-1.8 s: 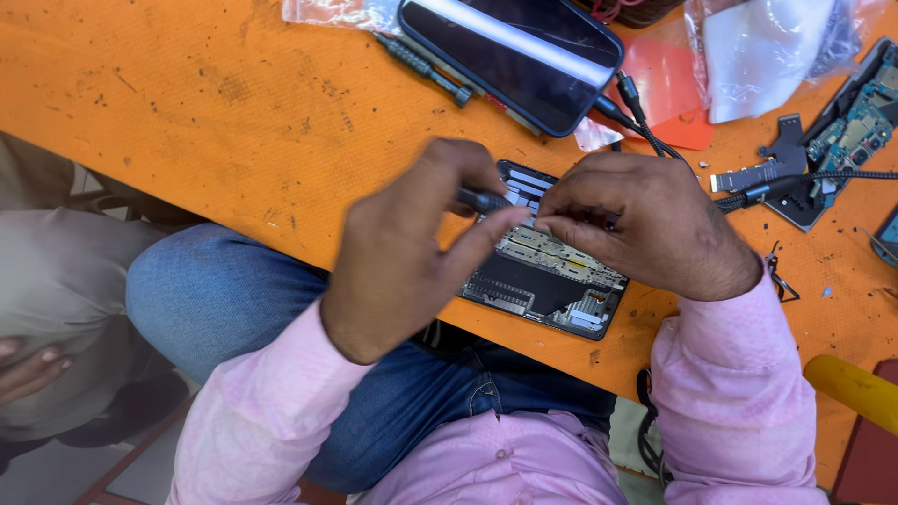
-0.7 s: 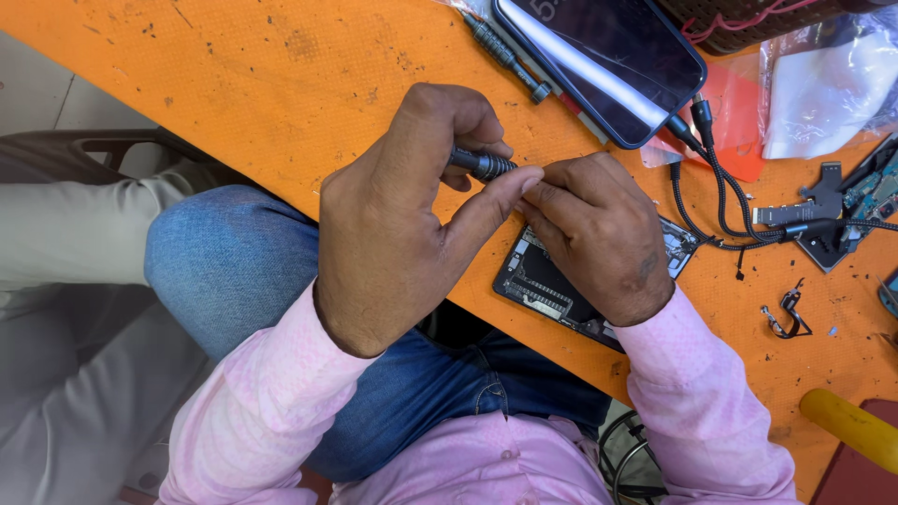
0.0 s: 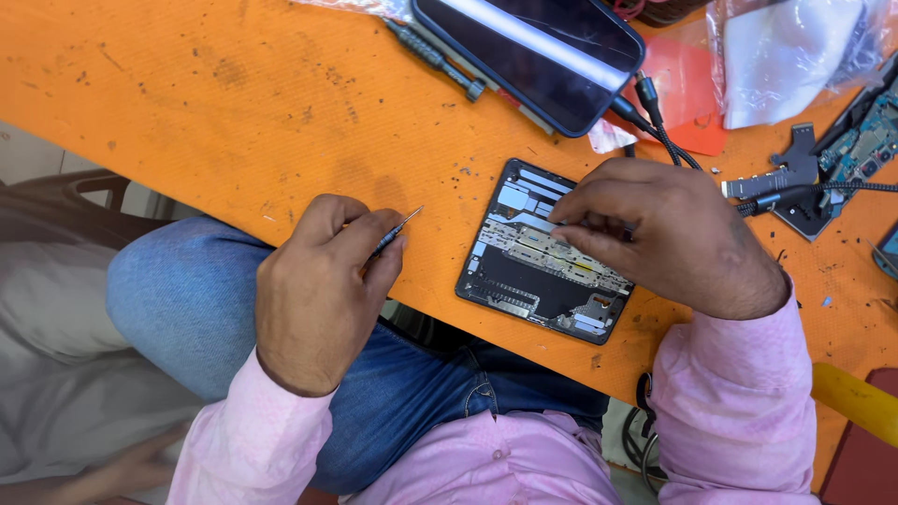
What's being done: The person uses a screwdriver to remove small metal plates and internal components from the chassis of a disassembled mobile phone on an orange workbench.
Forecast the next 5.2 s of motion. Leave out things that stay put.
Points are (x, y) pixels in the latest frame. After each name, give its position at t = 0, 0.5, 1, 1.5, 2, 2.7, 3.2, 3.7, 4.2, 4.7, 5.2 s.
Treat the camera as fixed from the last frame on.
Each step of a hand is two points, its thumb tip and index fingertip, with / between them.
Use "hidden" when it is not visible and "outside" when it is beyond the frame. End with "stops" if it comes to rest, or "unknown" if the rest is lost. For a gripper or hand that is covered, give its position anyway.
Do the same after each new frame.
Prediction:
dark precision screwdriver: (382, 243) (482, 268) (486, 260) (420, 233) (468, 240) (454, 244) (435, 230) (355, 181) (353, 171) (369, 213) (502, 257)
small pale metal plate: (525, 238) (525, 238) (525, 238) (525, 238) (525, 238) (522, 259) (504, 238) (422, 174) (422, 182) (425, 189) (425, 189)
left hand: (399, 243)/(391, 217) (491, 283)/(499, 245) (497, 280)/(507, 240) (436, 231)/(434, 203) (499, 275)/(505, 242) (519, 278)/(510, 251) (485, 260)/(470, 236) (401, 185)/(391, 171) (409, 184)/(381, 187) (390, 206)/(386, 185) (514, 270)/(513, 219)
right hand: (562, 241)/(563, 215) (557, 257)/(555, 219) (555, 259)/(540, 229) (574, 249)/(572, 226) (587, 255)/(578, 234) (547, 271)/(539, 245) (532, 256)/(553, 196) (583, 188)/(580, 182) (686, 134)/(712, 152) (625, 159)/(647, 145) (599, 186)/(607, 165)

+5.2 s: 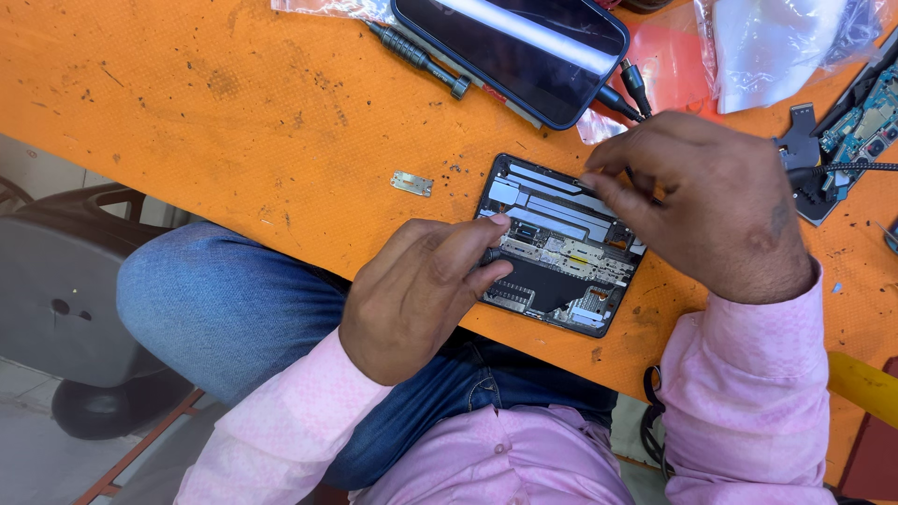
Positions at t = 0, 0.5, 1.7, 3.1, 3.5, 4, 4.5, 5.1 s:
dark precision screwdriver: (487, 255) (525, 244) (500, 248) (534, 246) (505, 240) (470, 233) (364, 205) (372, 205)
left hand: (502, 268)/(493, 217) (513, 275)/(533, 222) (513, 268)/(518, 246) (517, 298)/(538, 267) (511, 294)/(541, 256) (504, 250)/(472, 200) (429, 202)/(348, 164) (435, 207)/(360, 176)
right hand: (589, 180)/(597, 159) (546, 260)/(546, 229) (556, 263)/(544, 233) (551, 256)/(540, 229) (539, 262)/(539, 233) (517, 261)/(516, 234) (473, 217)/(472, 193) (485, 203)/(482, 184)

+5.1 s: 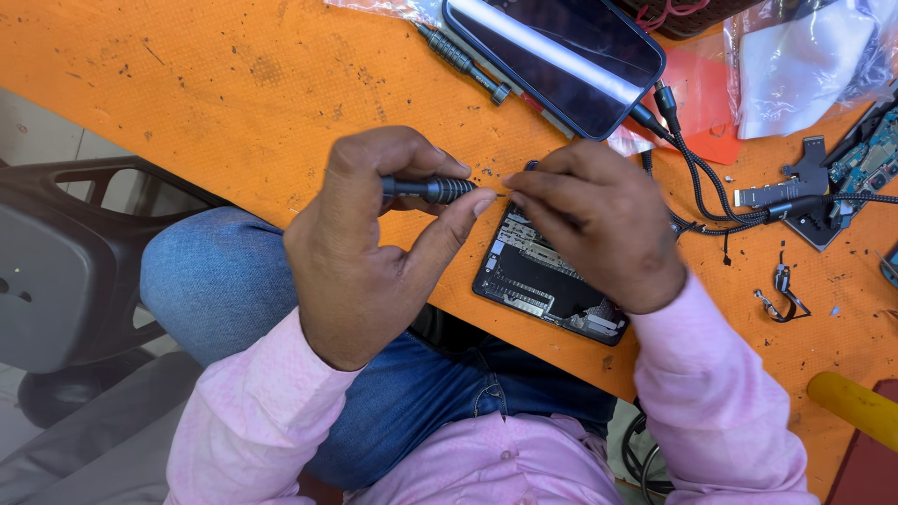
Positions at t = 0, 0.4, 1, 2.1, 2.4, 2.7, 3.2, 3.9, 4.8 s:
dark precision screwdriver: (428, 188) (552, 261) (567, 260) hidden hidden hidden hidden hidden (540, 238)
left hand: (485, 195)/(422, 158) (574, 278)/(564, 236) (580, 278)/(579, 233) (585, 296)/(595, 275) (600, 317)/(628, 288) (594, 291)/(614, 270) (602, 281)/(597, 255) (590, 299)/(622, 265) (572, 257)/(551, 205)
right hand: (516, 200)/(516, 181) (592, 269)/(588, 247) (586, 277)/(589, 249) (596, 265)/(589, 245) (602, 264)/(590, 244) (597, 272)/(586, 240) (590, 273)/(585, 235) (589, 269)/(585, 233) (582, 271)/(580, 250)

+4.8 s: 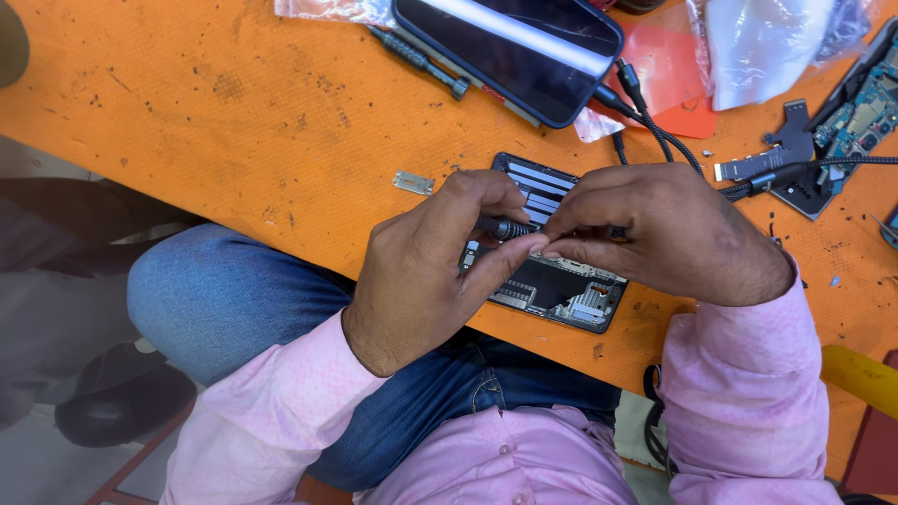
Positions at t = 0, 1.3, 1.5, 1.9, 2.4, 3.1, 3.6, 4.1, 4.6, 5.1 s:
dark precision screwdriver: (501, 229) (394, 200) (442, 214) (450, 220) (408, 189) (502, 252) (447, 203) (423, 223) (469, 242) (396, 198)
small grey metal plate: hidden (523, 249) (523, 249) (523, 247) (523, 250) (523, 238) (519, 235) (525, 228) (546, 317) (445, 213)
left hand: (537, 246)/(508, 195) (448, 206)/(378, 153) (486, 221)/(435, 173) (494, 229)/(453, 174) (446, 198)/(400, 137) (495, 292)/(501, 282) (505, 251)/(503, 202) (493, 245)/(486, 225) (509, 310)/(526, 288) (436, 224)/(436, 209)
right hand: (557, 259)/(554, 237) (541, 218)/(541, 192) (543, 271)/(544, 244) (529, 270)/(536, 243) (543, 258)/(540, 239) (579, 221)/(583, 208) (544, 251)/(541, 216) (566, 239)/(575, 176) (551, 270)/(561, 236) (717, 95)/(706, 119)

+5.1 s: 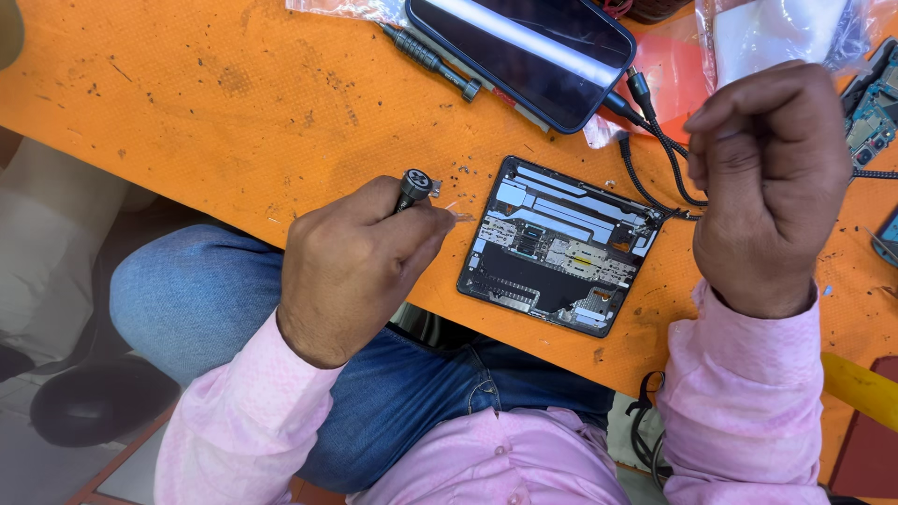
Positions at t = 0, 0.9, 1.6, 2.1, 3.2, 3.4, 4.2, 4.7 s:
small grey metal plate: (455, 216) hidden (432, 204) stops
small thin black flex cable: (775, 276) (775, 276) (775, 276) (775, 276) (678, 204) (662, 192) (746, 124) (712, 131)
black braided multi-head charging cable: (771, 189) (771, 189) (771, 189) (771, 189) (771, 189) (796, 145) (783, 161) (775, 171)
wide grey ribbon cable: (777, 165) (777, 165) (777, 165) (777, 165) (777, 165) (778, 130) (790, 118) (781, 122)
left hand: (445, 227)/(445, 212) (444, 216)/(487, 165) (590, 261)/(607, 196) (607, 298)/(634, 264) (599, 280)/(634, 243) (598, 267)/(615, 240) (586, 278)/(635, 239) (586, 275)/(641, 232)
right hand: (725, 107)/(714, 130) (685, 149)/(692, 127) (601, 253)/(609, 226) (608, 261)/(596, 227) (668, 217)/(664, 194) (673, 187)/(678, 175) (740, 164)/(731, 147) (751, 172)/(759, 167)

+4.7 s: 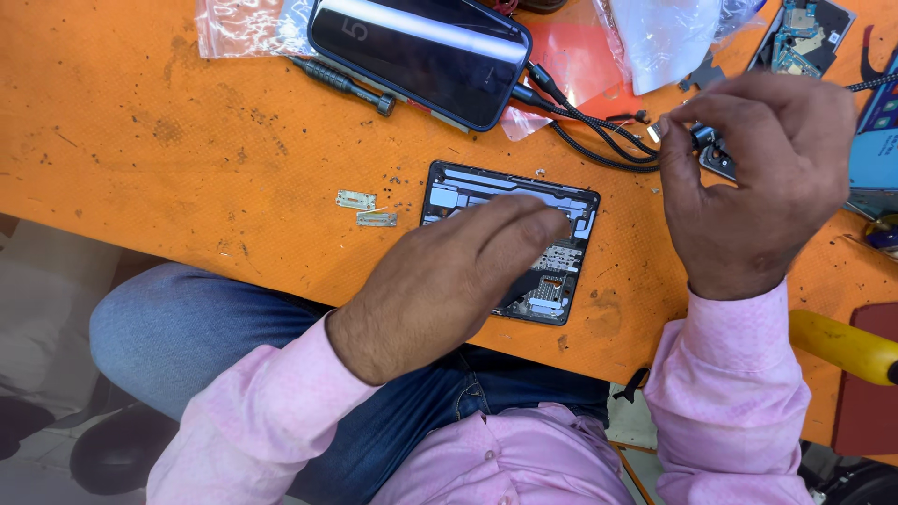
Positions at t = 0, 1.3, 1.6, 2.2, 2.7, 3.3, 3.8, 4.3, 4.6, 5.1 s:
wide grey ribbon cable: (700, 84) (699, 106) stops
left hand: (517, 267)/(554, 219) (549, 257)/(543, 205) (555, 256)/(551, 200) (579, 299)/(590, 276) (576, 299)/(598, 262) (571, 260)/(589, 230) (564, 263)/(590, 229) (561, 281)/(593, 242) (568, 256)/(561, 209) (572, 277)/(556, 230)
right hand: (686, 139)/(688, 133) (630, 233)/(630, 214) (625, 249)/(633, 233) (621, 255)/(620, 234) (625, 252)/(617, 228) (625, 223)/(623, 196) (620, 210)/(618, 176) (590, 255)/(587, 225) (577, 267)/(574, 237) (633, 235)/(638, 216)

